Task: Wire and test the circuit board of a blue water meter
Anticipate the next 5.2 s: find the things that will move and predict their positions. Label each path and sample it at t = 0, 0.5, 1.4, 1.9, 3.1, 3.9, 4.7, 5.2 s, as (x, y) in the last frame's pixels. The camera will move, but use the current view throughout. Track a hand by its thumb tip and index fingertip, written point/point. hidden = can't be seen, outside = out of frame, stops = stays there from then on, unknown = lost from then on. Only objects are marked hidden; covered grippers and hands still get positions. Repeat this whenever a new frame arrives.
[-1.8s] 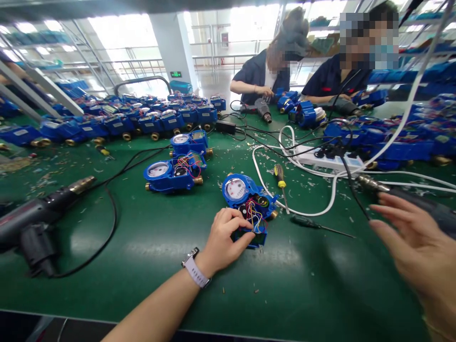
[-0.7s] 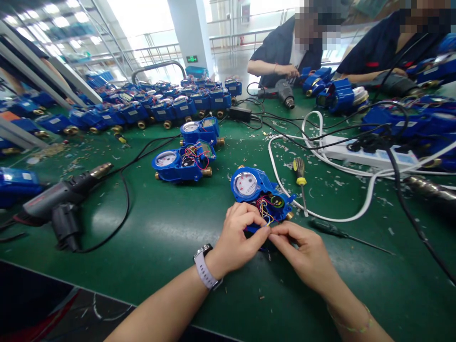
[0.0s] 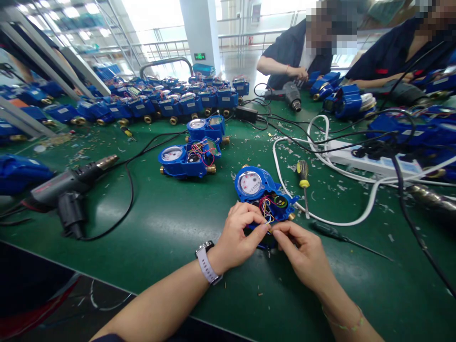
left hand: (266, 225)/(266, 230) (265, 223)/(267, 229) (266, 220)/(264, 229) (265, 219)/(261, 226) (265, 222)/(263, 227) (263, 230)/(266, 219) (267, 233)/(260, 228) (261, 222)/(259, 227)
right hand: (274, 230)/(270, 238) (271, 232)/(267, 230) (275, 224)/(275, 231) (281, 232)/(281, 234) (272, 234)/(273, 238) (275, 235)/(274, 238) (280, 228)/(281, 238) (276, 235)/(277, 242)

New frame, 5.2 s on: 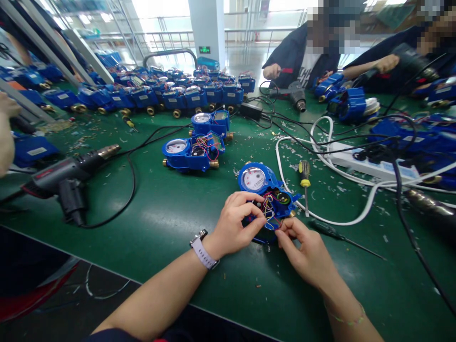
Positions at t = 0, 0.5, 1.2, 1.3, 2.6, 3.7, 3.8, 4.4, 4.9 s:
left hand: (264, 217)/(262, 222) (267, 229)/(269, 222) (269, 231)/(273, 227) (270, 231)/(272, 228) (278, 232)/(275, 227) (271, 224)/(271, 227) (270, 222)/(272, 225) (262, 213)/(264, 218) (262, 220)/(268, 221)
right hand: (278, 230)/(279, 237) (276, 230)/(277, 236) (271, 228)/(277, 235) (271, 228)/(278, 234) (272, 229)/(277, 235) (275, 224)/(278, 230) (277, 222)/(279, 230) (268, 231)/(270, 232) (275, 220)/(273, 231)

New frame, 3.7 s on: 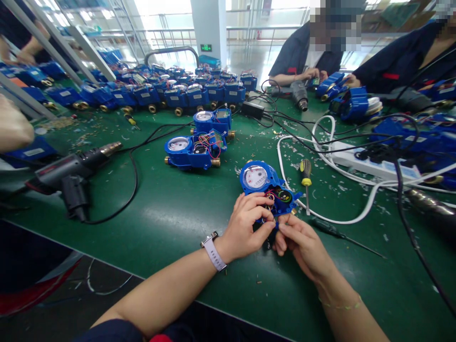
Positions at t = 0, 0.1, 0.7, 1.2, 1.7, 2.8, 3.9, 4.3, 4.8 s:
green LCD circuit board in blue cover: (271, 235) (271, 235) (267, 231) (269, 231) (265, 232) (274, 236) (281, 240) stops
left hand: (272, 222)/(272, 225) (271, 220)/(273, 222) (264, 211)/(265, 215) (264, 218)/(269, 218) (259, 203)/(261, 206) (251, 213)/(249, 217) (256, 223)/(253, 222) (256, 221)/(254, 222) (259, 222)/(253, 226)
right hand: (276, 221)/(279, 228) (278, 220)/(280, 228) (269, 228)/(271, 230) (276, 218)/(274, 229) (267, 228)/(272, 226) (282, 220)/(283, 243) (285, 220)/(291, 244) (288, 220)/(295, 244) (287, 222)/(299, 249)

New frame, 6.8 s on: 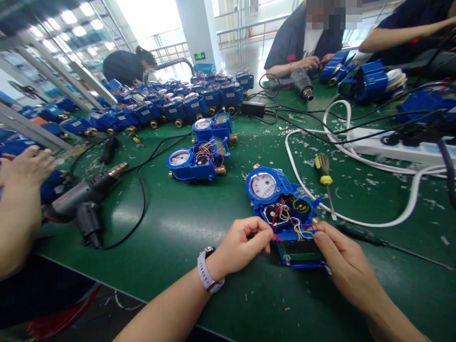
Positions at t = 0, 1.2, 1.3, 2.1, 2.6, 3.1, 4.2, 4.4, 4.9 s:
left hand: (276, 230)/(270, 241) (270, 237)/(273, 231) (271, 243)/(272, 233) (277, 242)/(275, 244) (280, 243)/(275, 242) (281, 245)/(278, 244) (287, 243)/(275, 242) (285, 250)/(278, 243) (281, 250)/(275, 242)
right hand: (310, 230)/(304, 245) (310, 229)/(311, 251) (314, 229)/(313, 250) (320, 227)/(317, 249) (308, 221)/(296, 231) (304, 220)/(294, 232) (302, 224)/(290, 230) stops

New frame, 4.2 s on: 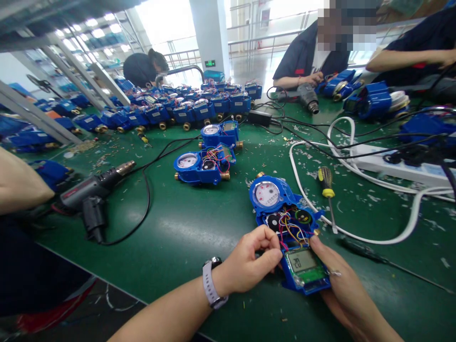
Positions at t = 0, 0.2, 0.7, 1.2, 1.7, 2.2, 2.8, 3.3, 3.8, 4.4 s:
left hand: (289, 252)/(277, 251) (287, 259)/(280, 252) (283, 259)/(276, 250) stops

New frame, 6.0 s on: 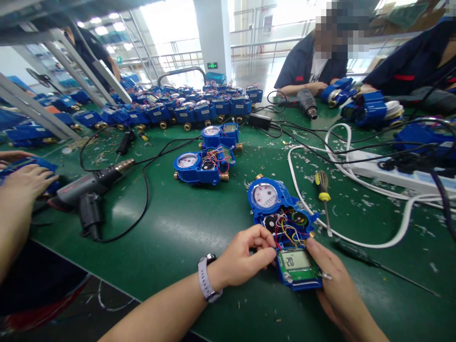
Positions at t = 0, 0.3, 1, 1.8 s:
left hand: (282, 254)/(273, 248) (271, 244)/(268, 234) (267, 242)/(264, 227) (272, 250)/(273, 242)
right hand: (301, 236)/(287, 239) (306, 233)/(296, 233) (307, 231)/(298, 230) (305, 239)/(300, 235)

